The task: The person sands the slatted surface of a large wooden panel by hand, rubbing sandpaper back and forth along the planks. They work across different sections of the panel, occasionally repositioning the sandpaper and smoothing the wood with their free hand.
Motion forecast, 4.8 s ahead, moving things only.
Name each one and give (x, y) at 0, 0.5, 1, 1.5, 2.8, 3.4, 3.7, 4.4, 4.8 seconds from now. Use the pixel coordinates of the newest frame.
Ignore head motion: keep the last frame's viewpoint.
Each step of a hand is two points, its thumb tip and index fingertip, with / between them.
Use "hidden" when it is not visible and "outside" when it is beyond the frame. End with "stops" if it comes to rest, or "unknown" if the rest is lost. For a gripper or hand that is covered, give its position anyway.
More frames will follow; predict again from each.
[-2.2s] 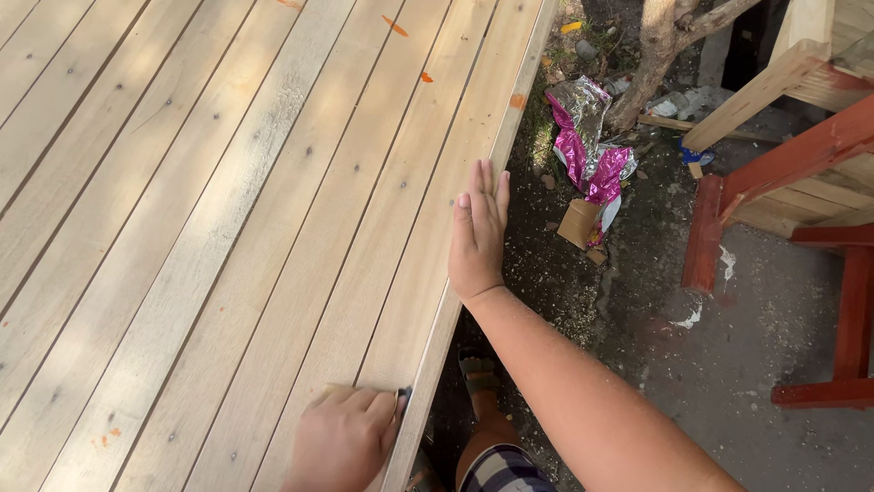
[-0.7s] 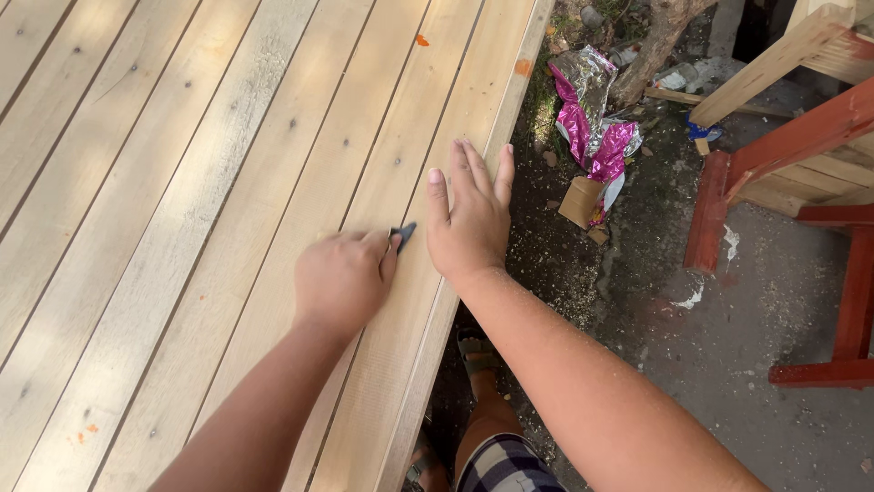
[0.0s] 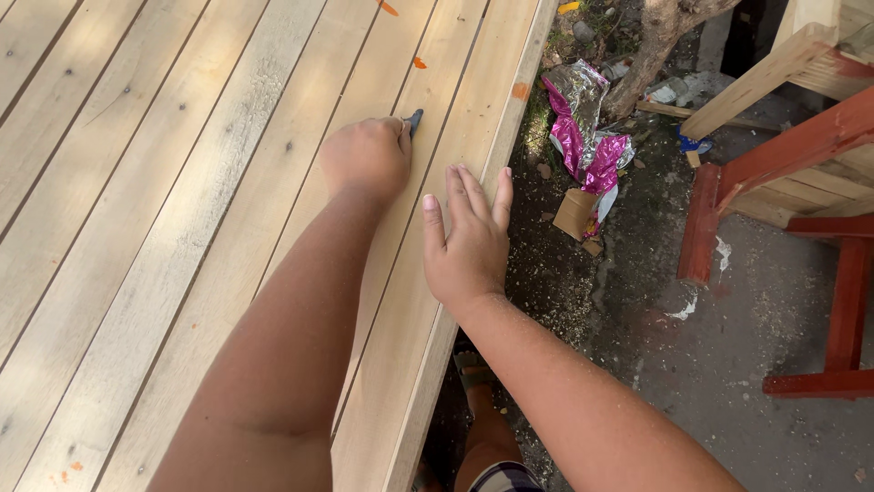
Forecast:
folded piece of sandpaper: (411, 123) (307, 469) (361, 124) (278, 417) (324, 84) (157, 469) (278, 131) (234, 172) (175, 258)
left hand: (400, 131)/(393, 152) (305, 466)/(290, 472) (354, 134)/(346, 158) (270, 428)/(259, 441) (327, 97)/(325, 120) (148, 475)/outside (273, 142)/(280, 156) (232, 177)/(241, 197) (173, 278)/(190, 300)
right hand: (429, 202)/(454, 168) (425, 197)/(454, 165) (420, 203)/(452, 166) (419, 194)/(452, 158) (395, 226)/(405, 165) (287, 163)/(271, 119) (300, 150)/(283, 107) (300, 157)/(288, 108) (294, 153)/(289, 98)

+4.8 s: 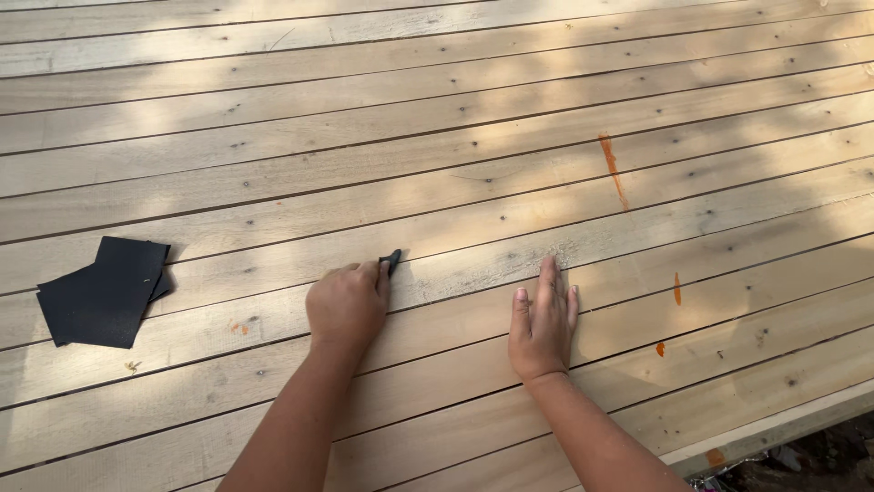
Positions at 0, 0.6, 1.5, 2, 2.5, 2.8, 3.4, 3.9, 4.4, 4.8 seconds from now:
folded piece of sandpaper: (389, 261) (433, 289) (514, 223) (280, 187) (280, 182) (298, 259) (334, 236) (298, 212) (403, 157) (440, 158)
left hand: (376, 270)/(366, 288) (418, 252)/(433, 279) (265, 242)/(239, 223) (229, 247)/(210, 231) (234, 253)/(215, 236) (235, 253)/(215, 236) (232, 258)/(211, 241) (234, 258)/(210, 233) stops
right hand: (517, 291)/(552, 258) (491, 320)/(479, 280) (498, 260)/(503, 213) (277, 232)/(261, 193) (270, 222)/(261, 187) (280, 302)/(265, 264) (341, 273)/(325, 239) (297, 254)/(281, 219) (383, 186)/(385, 149) (433, 177)/(430, 142)

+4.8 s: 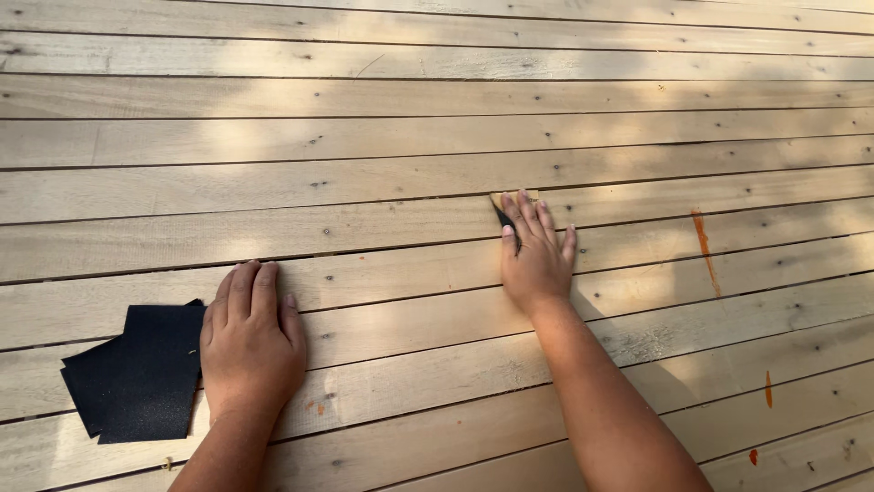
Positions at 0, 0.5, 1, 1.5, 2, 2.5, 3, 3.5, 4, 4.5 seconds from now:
folded piece of sandpaper: (513, 208) (376, 228) (370, 212) (344, 206) (350, 186) (340, 184) (335, 199) (347, 196) (325, 204) (446, 205)
right hand: (505, 227)/(504, 189) (379, 268)/(362, 232) (354, 253)/(348, 212) (335, 252)/(324, 207) (341, 230)/(333, 187) (333, 242)/(326, 198) (326, 245)/(315, 201) (339, 241)/(329, 197) (322, 247)/(308, 207) (428, 236)/(429, 196)

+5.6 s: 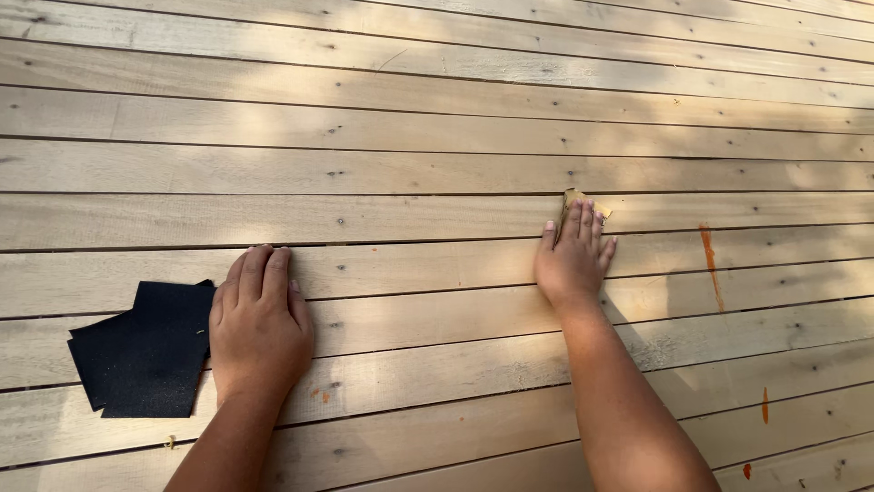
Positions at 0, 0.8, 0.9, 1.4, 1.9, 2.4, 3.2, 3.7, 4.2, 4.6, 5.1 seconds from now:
folded piece of sandpaper: (583, 209) (546, 259) (560, 209) (559, 194) (544, 187) (506, 195) (387, 250) (277, 153) (518, 121) (256, 82) (527, 107)
left hand: (291, 284)/(278, 250) (298, 282)/(266, 245) (306, 282)/(262, 245) (307, 281)/(262, 249) (312, 281)/(265, 247) (319, 279)/(271, 245) (347, 287)/(313, 230) (300, 169)/(302, 134) (550, 134)/(556, 121) (283, 93)/(291, 70) (555, 121)/(565, 108)
right hand: (553, 222)/(583, 197) (518, 286)/(542, 250) (535, 228)/(558, 198) (535, 214)/(556, 186) (518, 214)/(536, 183) (476, 225)/(484, 188) (397, 294)/(384, 275) (499, 209)/(531, 173) (504, 195)/(547, 169) (506, 179)/(551, 158) (499, 183)/(551, 159)

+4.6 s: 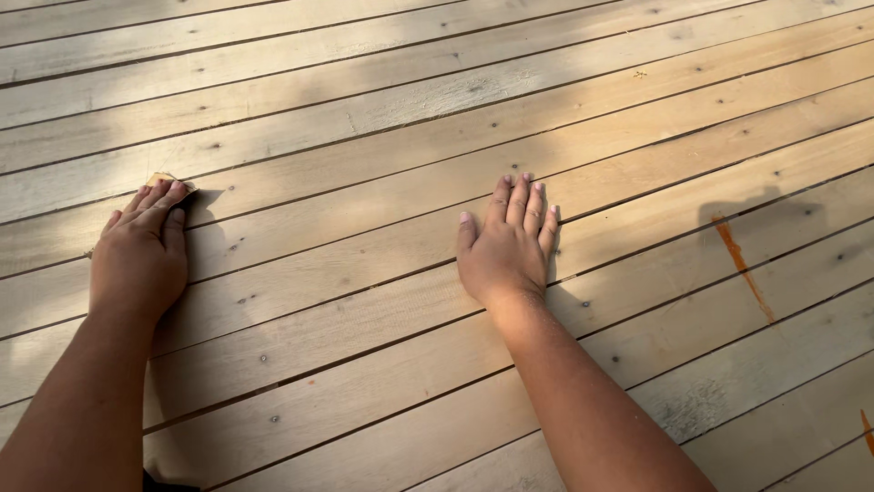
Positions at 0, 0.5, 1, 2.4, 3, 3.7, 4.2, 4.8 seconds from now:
folded piece of sandpaper: (153, 201) (469, 126) (251, 169) (294, 184) (482, 145) (382, 172) (213, 230) (441, 200)
left hand: (187, 202)/(192, 173) (504, 133)/(512, 114) (280, 179)/(287, 154) (318, 198)/(335, 174) (517, 150)/(528, 137) (403, 189)/(417, 170) (231, 244)/(248, 216) (475, 224)/(482, 198)
right hand: (467, 216)/(512, 175) (459, 223)/(511, 178) (459, 223)/(509, 180) (460, 220)/(510, 178) (462, 227)/(510, 181) (474, 213)/(510, 178) (484, 214)/(520, 173) (483, 196)/(526, 170)

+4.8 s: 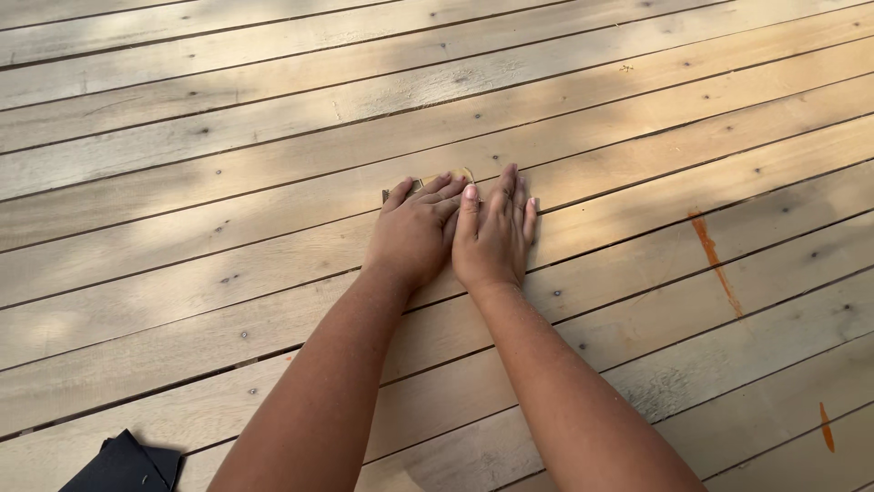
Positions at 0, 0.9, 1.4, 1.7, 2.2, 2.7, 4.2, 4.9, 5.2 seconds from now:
folded piece of sandpaper: (429, 190) (292, 218) (280, 243) (350, 223) (191, 272) (525, 187) (356, 231) (441, 178) (371, 188)
left hand: (460, 214)/(469, 189) (331, 215)/(324, 183) (313, 254)/(313, 221) (383, 236)/(379, 204) (242, 268)/(240, 235) (509, 194)/(515, 203) (286, 301)/(253, 268) (249, 331)/(221, 293) (238, 334)/(211, 291)
right hand: (469, 187)/(514, 162) (514, 266)/(539, 220) (506, 264)/(533, 215) (505, 260)/(533, 219) (506, 256)/(530, 219) (542, 253)/(587, 213) (360, 268)/(349, 243) (437, 206)/(428, 186) (357, 219)/(353, 191)

